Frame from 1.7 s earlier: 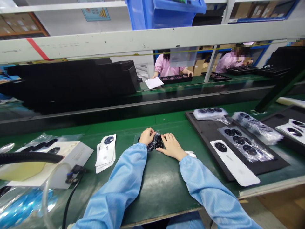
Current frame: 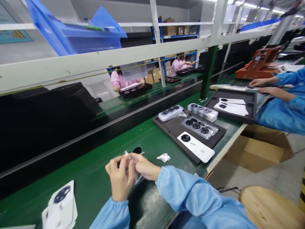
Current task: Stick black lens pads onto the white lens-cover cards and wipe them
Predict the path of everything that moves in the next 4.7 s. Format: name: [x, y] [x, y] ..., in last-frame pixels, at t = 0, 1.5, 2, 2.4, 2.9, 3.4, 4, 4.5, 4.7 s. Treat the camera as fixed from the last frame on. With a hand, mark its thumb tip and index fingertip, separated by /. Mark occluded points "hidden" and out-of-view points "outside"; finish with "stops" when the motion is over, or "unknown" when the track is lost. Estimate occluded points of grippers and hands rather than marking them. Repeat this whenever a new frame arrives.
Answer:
white lens-cover card: [61, 207] [61, 207] [61, 207] [55, 208] [137, 204] [139, 206] stops
clear plastic cover film: [132, 163] [175, 120] [167, 126] stops
round blue protective film: [62, 194] [62, 194] [62, 194] [50, 195] [133, 185] stops
left hand: [130, 162]/[131, 157] [126, 166]/[132, 168] [94, 173]/[95, 173] [52, 203]/[41, 209] [128, 202]/[119, 189] [132, 178]/[132, 179] [132, 178]/[133, 180] [131, 183]/[132, 186] [129, 195]/[132, 199]
right hand: [123, 161]/[121, 160] [167, 128]/[167, 125] [154, 131]/[153, 128] [135, 157]/[133, 157] [139, 215]/[128, 177] [144, 221]/[132, 177] [143, 223]/[133, 175] unknown

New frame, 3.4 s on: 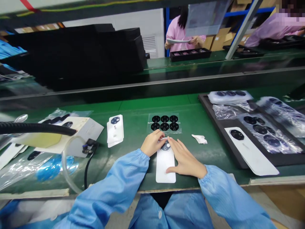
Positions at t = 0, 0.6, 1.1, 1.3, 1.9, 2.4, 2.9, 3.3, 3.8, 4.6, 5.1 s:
white lens-cover card: [165, 161] [165, 161] [165, 161] [166, 161] [168, 156] [169, 168] [158, 169] [144, 159] [122, 151] [90, 161] [128, 151]
white wiping cloth: [200, 139] [200, 139] [200, 139] [200, 139] [200, 139] [200, 139] [198, 139] [70, 110] hidden hidden hidden
round blue protective film: [165, 145] [165, 145] [165, 145] [165, 145] [123, 151] stops
left hand: [166, 138]/[165, 139] [164, 138]/[165, 140] [163, 141]/[163, 144] [161, 149]/[162, 153] [125, 151]/[123, 148] [173, 170]/[169, 139] [158, 159]/[145, 141] [145, 156]/[137, 138] outside outside [128, 155]/[124, 139]

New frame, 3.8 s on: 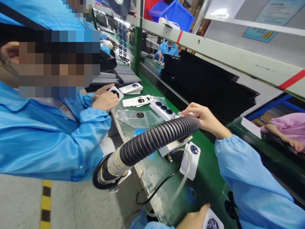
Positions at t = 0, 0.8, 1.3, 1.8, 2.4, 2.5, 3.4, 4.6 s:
white lens-cover card: [213, 222] [212, 222] [212, 225] [212, 224] [211, 225] [211, 226] outside outside
white wiping cloth: hidden hidden hidden hidden [192, 113] [196, 112] hidden outside
left hand: [110, 84]/[120, 90] [118, 93]/[130, 96] outside/[216, 205] outside/[212, 206] outside/[208, 204] outside/[208, 204] outside/[206, 202] outside/[208, 207]
right hand: [183, 118]/[180, 116] [182, 121]/[179, 120] [180, 121]/[179, 120] [181, 120]/[178, 118] [185, 117]/[183, 116] [194, 114]/[191, 112] outside [287, 228]/[274, 220]

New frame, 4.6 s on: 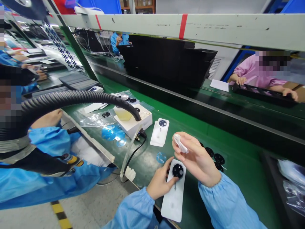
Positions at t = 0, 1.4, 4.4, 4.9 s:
white lens-cover card: [174, 190] [174, 189] [87, 188] [86, 188]
left hand: [176, 179]/[174, 158] [176, 179]/[174, 158] [73, 175]/[69, 168] [75, 174]/[71, 165]

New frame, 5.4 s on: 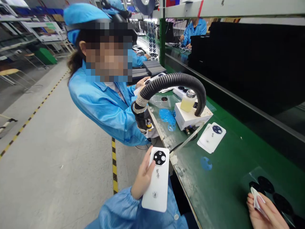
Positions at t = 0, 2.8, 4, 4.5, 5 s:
white lens-cover card: [157, 179] hidden outside outside outside
white wiping cloth: [257, 200] hidden outside outside outside
left hand: [157, 158]/[152, 146] [177, 132]/[176, 133] [230, 212]/[242, 218] [228, 212]/[242, 217] [228, 206]/[236, 206]

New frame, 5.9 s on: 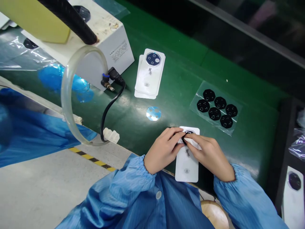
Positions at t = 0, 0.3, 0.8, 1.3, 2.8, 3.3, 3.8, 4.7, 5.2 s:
white wiping cloth: [193, 142] [193, 140] [195, 139] [200, 145] [201, 142] [194, 146] [189, 143] [196, 145] [195, 145]
left hand: [182, 143]/[188, 135] [183, 143]/[188, 134] [182, 143]/[187, 134] [182, 143]/[188, 135] [183, 143]/[190, 135] [187, 151]/[191, 131] stops
right hand: [189, 141]/[183, 139] [188, 139]/[184, 138] [189, 138]/[187, 138] [193, 144]/[188, 140] [197, 146]/[196, 138] [193, 145]/[187, 139] stops

